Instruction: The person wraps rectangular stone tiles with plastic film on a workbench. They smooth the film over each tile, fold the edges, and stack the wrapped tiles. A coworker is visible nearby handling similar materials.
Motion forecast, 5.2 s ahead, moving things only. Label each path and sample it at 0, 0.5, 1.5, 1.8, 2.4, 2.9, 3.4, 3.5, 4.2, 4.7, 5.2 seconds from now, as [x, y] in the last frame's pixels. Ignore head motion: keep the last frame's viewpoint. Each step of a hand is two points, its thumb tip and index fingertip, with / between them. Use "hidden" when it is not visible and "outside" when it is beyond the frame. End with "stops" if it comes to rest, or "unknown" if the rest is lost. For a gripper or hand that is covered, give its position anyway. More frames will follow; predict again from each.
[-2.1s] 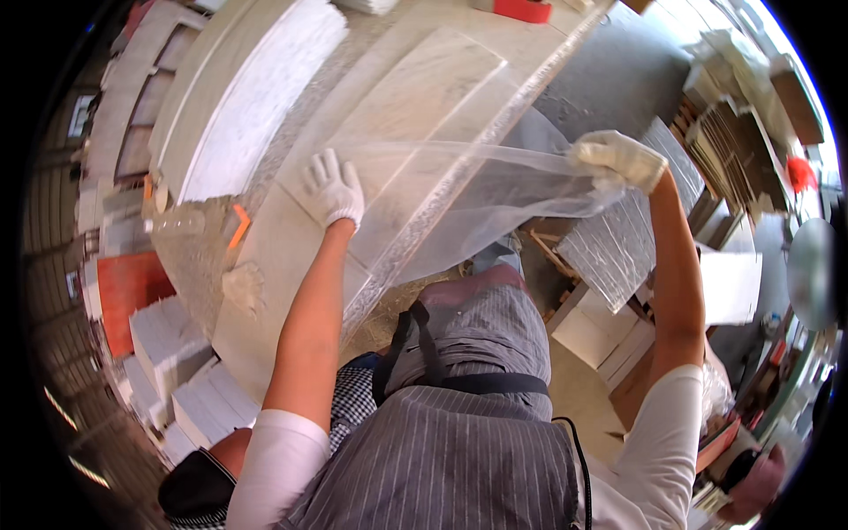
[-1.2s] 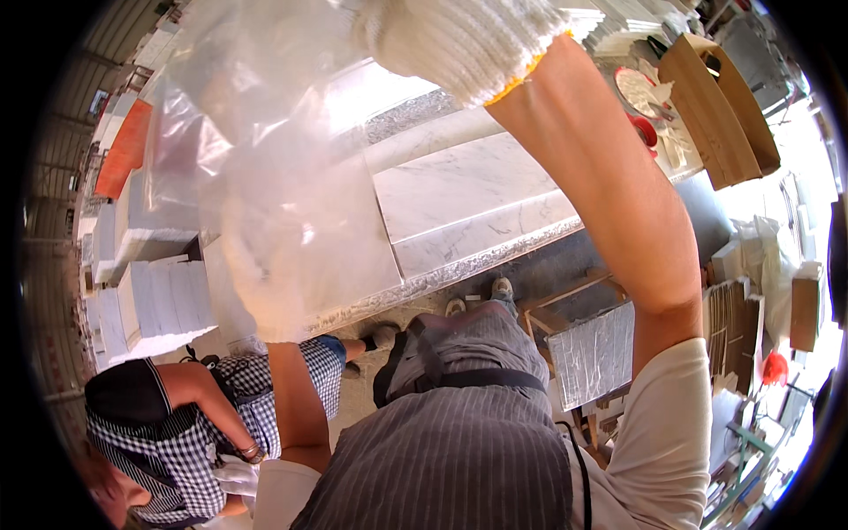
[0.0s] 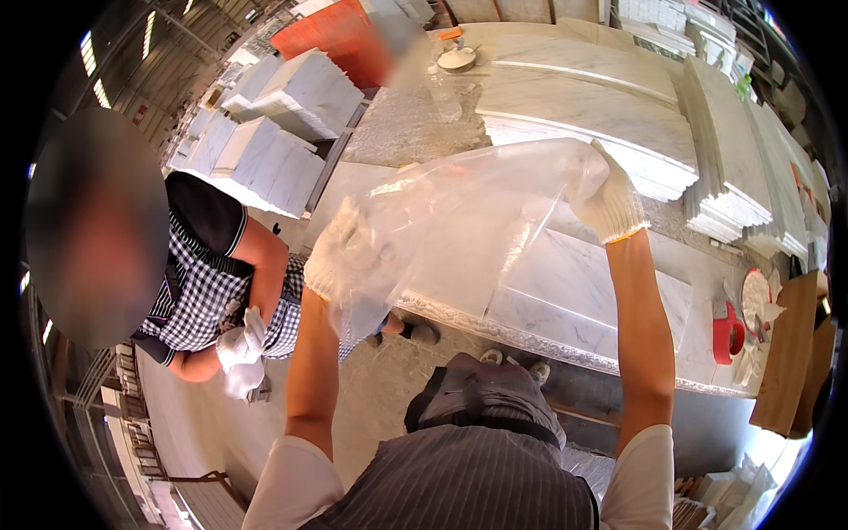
clear plastic film sheet: [457, 219] [432, 220] [373, 227] [342, 233] [366, 241] [378, 229] [384, 228] [370, 238] [352, 272] [319, 274] [345, 241]
left hand: [352, 205]/[372, 197] [325, 229]/[346, 227] [251, 329]/[288, 275] [238, 361]/[263, 273] [240, 339]/[263, 306] [333, 334]/[265, 294] [403, 303]/[401, 281] [421, 310]/[418, 286] [460, 238]/[426, 197] [399, 180]/[414, 132] [437, 182]/[434, 162]
right hand: [584, 151]/[571, 153] [553, 127]/[536, 124] [476, 140]/[449, 131] [471, 138]/[453, 137] [464, 149]/[444, 141] [446, 149]/[439, 150] [489, 138]/[452, 132] [460, 151]/[447, 125] [450, 239]/[449, 216] [385, 347]/[378, 323] [441, 223]/[445, 200]

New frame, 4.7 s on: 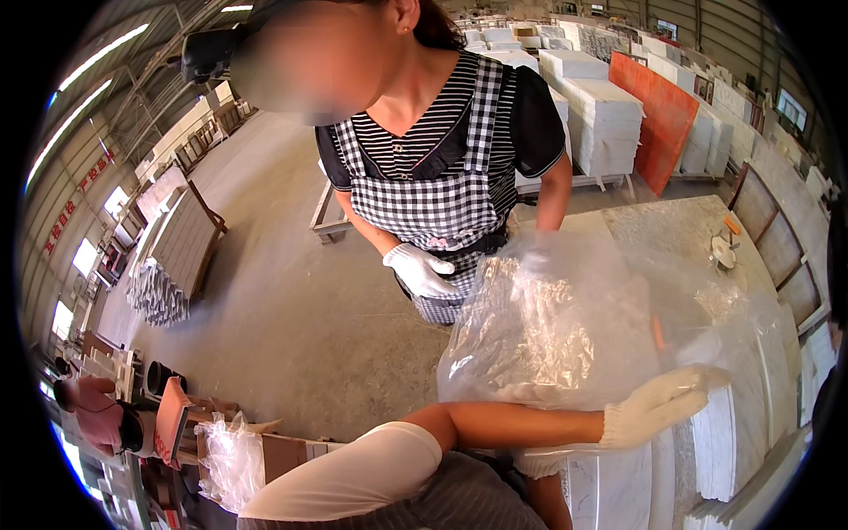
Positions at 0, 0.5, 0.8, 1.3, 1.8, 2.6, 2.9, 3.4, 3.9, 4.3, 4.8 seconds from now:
clear plastic film sheet: [570, 331] [589, 317] [605, 316] [584, 337] [559, 365] [568, 480] [565, 527] [554, 509] [539, 489] [536, 494] [535, 502]
left hand: [699, 399]/[722, 377] [688, 397]/[698, 384] [699, 342]/[701, 333] [658, 401]/[656, 393] [598, 449]/[606, 439] [551, 528]/[564, 526] [585, 504]/[609, 500] [573, 459]/[609, 457] [560, 489]/[578, 498] [567, 493]/[566, 494] [574, 495]/[578, 494]
right hand: [523, 405]/[535, 383] [635, 381]/[648, 368] [572, 387]/[584, 373] [558, 405]/[569, 393] [610, 447]/[605, 420] outside outside outside [553, 523]/[571, 523] outside outside

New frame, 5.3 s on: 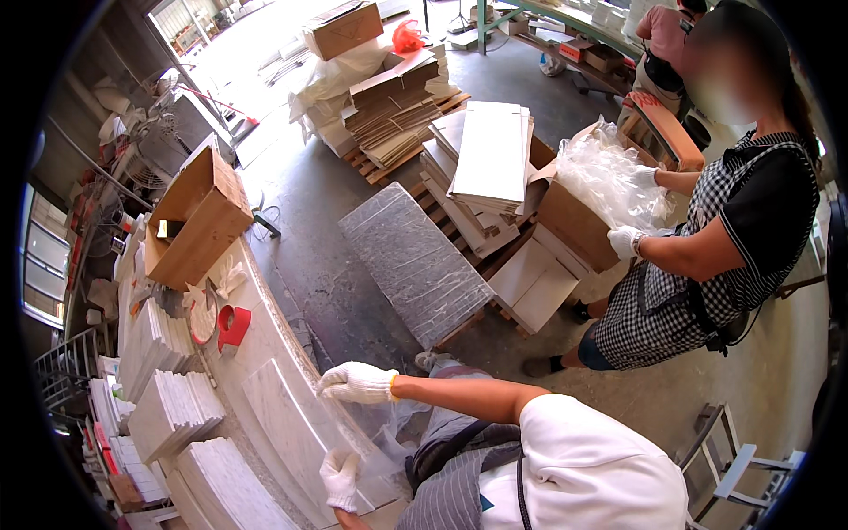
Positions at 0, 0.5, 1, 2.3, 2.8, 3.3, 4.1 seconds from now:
clear plastic film sheet: [364, 435] [364, 434] [371, 424] [356, 419] [345, 436] [327, 454] [327, 438]
left hand: [353, 455]/[349, 455] [350, 472]/[347, 470] [353, 472]/[350, 471] [337, 473]/[331, 467] [354, 505]/[356, 505] [337, 526]/[334, 529] [308, 419]/[289, 420]
right hand: [328, 395]/[322, 392] [321, 379]/[313, 374] [322, 371]/[316, 366] [321, 324]/[318, 328] [285, 340]/[300, 346] [272, 374]/[272, 369] [272, 366]/[271, 360]

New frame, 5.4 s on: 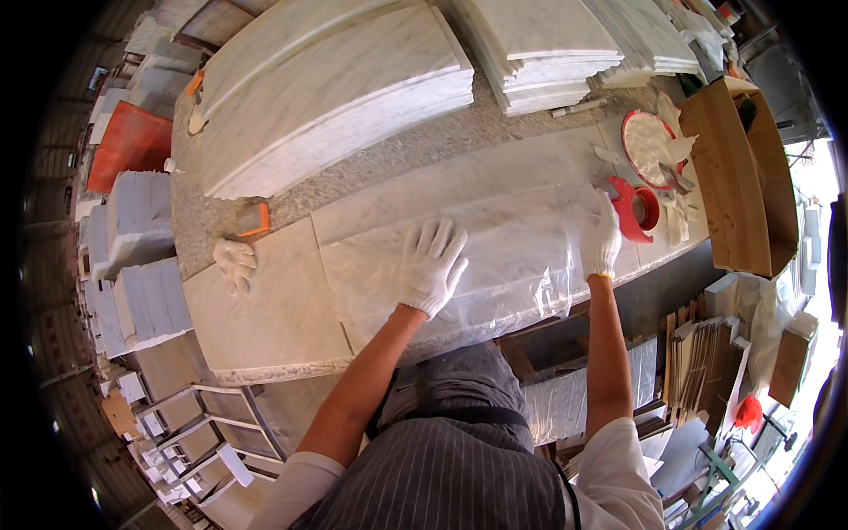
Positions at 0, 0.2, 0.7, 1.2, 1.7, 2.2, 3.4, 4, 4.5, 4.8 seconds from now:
left hand: [463, 262]/[462, 234] [463, 262]/[461, 235] [380, 275]/[368, 252] [372, 368]/[373, 370] [392, 362]/[398, 362] [382, 360]/[370, 357] [366, 360]/[355, 359] [492, 273]/[496, 245] stops
right hand: [584, 208]/[596, 194] [530, 240]/[544, 215] [518, 247]/[524, 221] [520, 246]/[524, 220] [521, 244]/[525, 219] [521, 245]/[525, 219] [519, 246]/[525, 219] [517, 253]/[523, 226] [567, 304]/[606, 286] [563, 309]/[574, 298]

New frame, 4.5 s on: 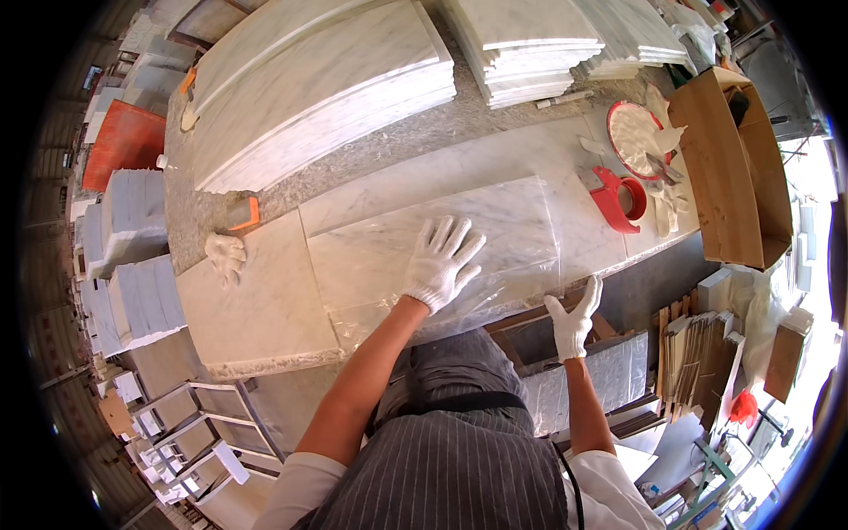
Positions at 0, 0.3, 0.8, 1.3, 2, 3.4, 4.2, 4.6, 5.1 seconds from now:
clear plastic film sheet: [444, 262] [439, 260] [434, 268] [422, 260] [417, 266] [417, 266] [390, 287] stops
left hand: [476, 268]/[480, 238] [474, 267]/[480, 237] [475, 266]/[479, 238] [457, 268]/[457, 238] [330, 252]/[314, 251] [435, 264]/[426, 237] [452, 246]/[435, 230] [449, 242]/[431, 227] [416, 248]/[399, 244]
right hand: [554, 296]/[594, 278] [550, 300]/[562, 290] [580, 289]/[583, 283] [499, 234]/[502, 205] [506, 238]/[507, 210] [517, 222]/[516, 184] [488, 227]/[489, 192] [459, 241]/[453, 207] [444, 237]/[429, 205]

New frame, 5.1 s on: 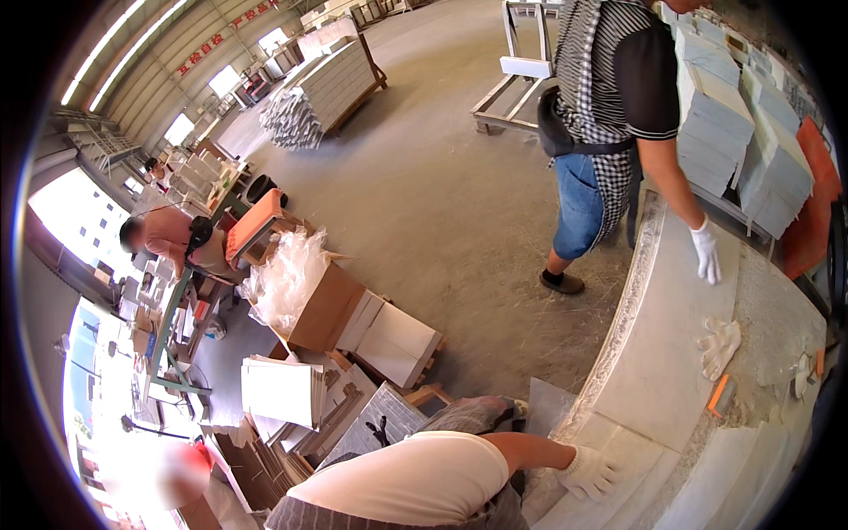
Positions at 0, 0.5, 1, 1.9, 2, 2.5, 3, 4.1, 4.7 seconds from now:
right hand: [568, 522]/[590, 528] [574, 524]/[596, 528] [576, 524]/[599, 527] [577, 524]/[600, 526] [577, 525]/[600, 527] outside outside stops

